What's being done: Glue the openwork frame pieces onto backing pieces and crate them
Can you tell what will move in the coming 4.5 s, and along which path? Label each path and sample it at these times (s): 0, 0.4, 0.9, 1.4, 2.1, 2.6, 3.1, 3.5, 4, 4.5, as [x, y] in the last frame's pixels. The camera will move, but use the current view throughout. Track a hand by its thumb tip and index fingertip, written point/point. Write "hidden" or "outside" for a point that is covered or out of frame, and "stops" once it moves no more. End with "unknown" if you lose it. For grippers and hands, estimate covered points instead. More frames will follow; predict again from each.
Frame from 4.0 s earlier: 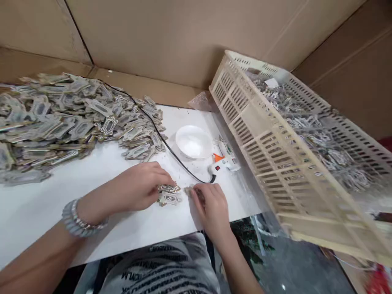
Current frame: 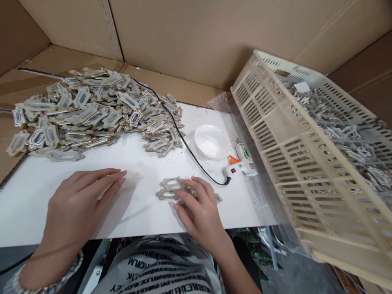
left hand: [119, 181]/[123, 177] [158, 203]/[157, 210] [144, 194]/[147, 192] [146, 197]/[148, 199] [157, 202]/[157, 195] [164, 204]/[172, 190] [155, 202]/[164, 186] [126, 191]/[132, 183] [127, 190]/[134, 185] [124, 187]/[129, 183]
right hand: [180, 201]/[174, 193] [161, 200]/[156, 197] [179, 190]/[176, 196] [175, 189]/[170, 194] [171, 190]/[173, 201] [178, 175]/[177, 185] [174, 177]/[180, 184] [197, 184]/[195, 189] [173, 200]/[169, 190] [173, 194]/[167, 194]

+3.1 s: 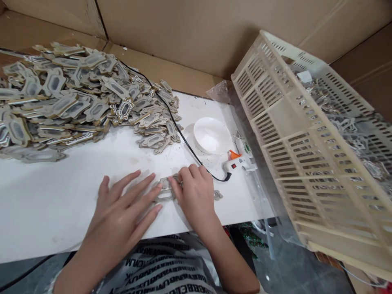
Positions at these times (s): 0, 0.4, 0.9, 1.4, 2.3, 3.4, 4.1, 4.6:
openwork frame piece: hidden [188, 202] hidden hidden hidden [191, 201] [192, 203] [181, 211]
translucent backing piece: hidden hidden hidden [129, 184] [153, 193] [191, 201] [193, 203] [180, 208]
left hand: [152, 205]/[161, 186] [118, 194]/[125, 184] [119, 193]/[127, 186] [115, 189]/[120, 185] [149, 202]/[144, 191] [154, 218]/[181, 203] [160, 216]/[185, 202] [169, 213]/[179, 198]
right hand: [171, 175]/[178, 182] [196, 183]/[194, 188] [171, 200]/[166, 190] [171, 194]/[164, 194] [158, 186]/[155, 189] [198, 198]/[192, 200] [192, 196]/[191, 197] [183, 204]/[179, 212]

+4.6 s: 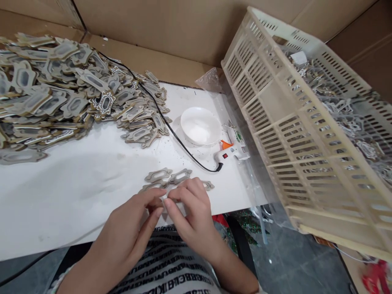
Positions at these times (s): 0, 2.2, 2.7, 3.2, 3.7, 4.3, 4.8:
white hot glue gun: [232, 151] [232, 151] [232, 151] [232, 151] [238, 143] [253, 151] [289, 157]
openwork frame piece: [168, 204] [180, 195] stops
right hand: [168, 197]/[165, 205] [209, 180]/[209, 192] [204, 178]/[211, 195] [237, 176]/[240, 193] [244, 189]/[244, 208] [236, 198]/[228, 200] [268, 160]/[250, 157]

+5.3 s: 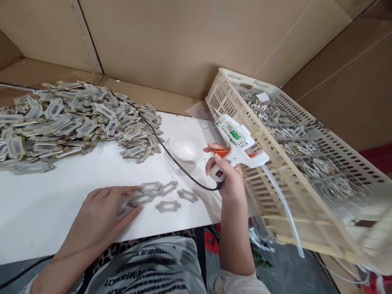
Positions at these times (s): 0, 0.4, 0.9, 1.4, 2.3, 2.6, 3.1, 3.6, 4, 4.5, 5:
white hot glue gun: [239, 147] [225, 145] [213, 145] [212, 152] [191, 169] [191, 170] [193, 172] [194, 170] [200, 165] stops
openwork frame piece: [140, 199] [143, 185] [179, 171] [169, 160] [153, 138] [152, 138] [153, 138] [153, 138] [159, 143] [180, 170] [177, 172]
left hand: [135, 202]/[132, 194] [131, 187]/[123, 187] [175, 173]/[160, 174] [172, 161]/[158, 180] [155, 140]/[146, 159] [156, 139]/[143, 160] [154, 140]/[143, 160] [155, 140]/[143, 160] [159, 145]/[156, 164] [185, 167]/[175, 185] [185, 166]/[175, 184]
right hand: [214, 155]/[211, 150] [202, 159]/[200, 154] [189, 160]/[193, 158] [190, 161]/[191, 162] [178, 178]/[186, 184] [178, 176]/[185, 186] [181, 178]/[191, 186] [182, 177]/[189, 186] [181, 172]/[186, 176] [167, 185]/[181, 176] [170, 183]/[180, 171]

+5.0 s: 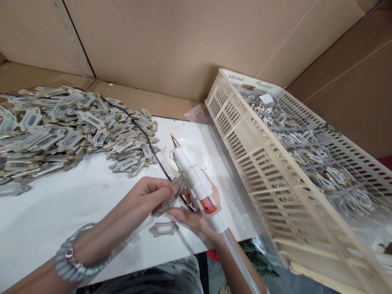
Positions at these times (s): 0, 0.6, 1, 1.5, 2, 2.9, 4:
white hot glue gun: [197, 184] [191, 189] [186, 193] [183, 193] [184, 193] [188, 191] [201, 171]
openwork frame piece: [172, 194] [160, 175] [130, 151] [131, 151] [131, 152] [127, 150] [136, 150]
left hand: [181, 187]/[170, 209] [164, 175]/[160, 179] [135, 153]/[129, 151] [137, 154]/[137, 151] [132, 153]/[135, 152] [130, 150]/[134, 150] [137, 208]/[142, 201]

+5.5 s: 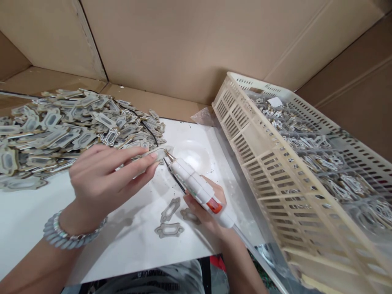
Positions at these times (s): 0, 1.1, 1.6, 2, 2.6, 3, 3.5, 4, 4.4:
white hot glue gun: [198, 187] [199, 187] [217, 175] [217, 173] [218, 180] [224, 179] [200, 193] stops
openwork frame piece: [157, 154] [157, 152] [177, 173] [188, 189] [189, 203] [163, 164] [146, 159] stops
left hand: [152, 161]/[153, 162] [156, 159]/[152, 160] [171, 178]/[170, 179] [184, 193]/[185, 187] [186, 191]/[199, 190] [170, 175]/[165, 158] [156, 163]/[149, 147] stops
right hand: [181, 195]/[195, 203] [183, 196]/[196, 204] [190, 190]/[190, 186] [188, 196]/[185, 178] [193, 205]/[190, 208] [197, 194]/[191, 187] [178, 206]/[187, 209] [178, 205]/[189, 206] [179, 205]/[194, 214]

